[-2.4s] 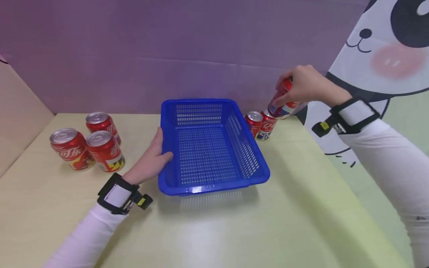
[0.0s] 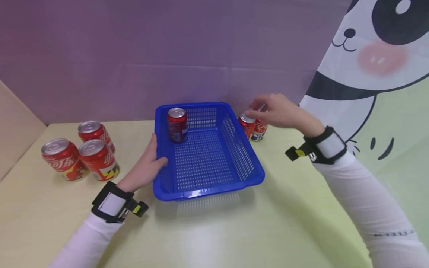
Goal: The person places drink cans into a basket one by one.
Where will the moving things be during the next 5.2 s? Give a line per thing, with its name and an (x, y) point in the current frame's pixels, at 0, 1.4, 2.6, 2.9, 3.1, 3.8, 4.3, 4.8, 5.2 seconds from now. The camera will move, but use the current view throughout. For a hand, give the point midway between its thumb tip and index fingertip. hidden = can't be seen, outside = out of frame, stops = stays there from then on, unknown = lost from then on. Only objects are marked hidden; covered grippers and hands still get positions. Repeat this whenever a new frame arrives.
red cola can: (99, 160) (99, 160) (99, 160) (99, 160) (109, 161) (109, 161) (110, 163) (127, 127) (181, 111)
left hand: (162, 143) (162, 142) (123, 139) (125, 144) (122, 148) (116, 162) (117, 165) (132, 133) (181, 115)
right hand: (249, 113) (238, 146) stops

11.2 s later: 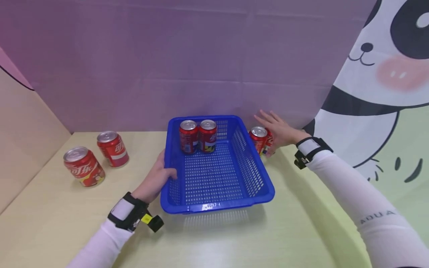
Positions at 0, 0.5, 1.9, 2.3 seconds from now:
red cola can: (269, 140) (268, 140) (277, 135) (282, 106)
right hand: (262, 136) (263, 141) (275, 137) (282, 108)

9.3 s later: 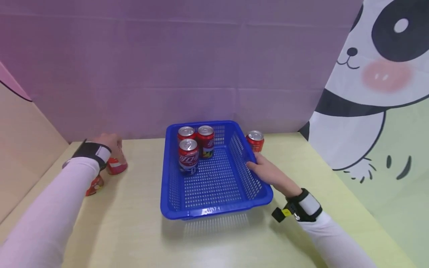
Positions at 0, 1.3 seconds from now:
red cola can: (115, 159) (136, 137)
left hand: (125, 157) (145, 137)

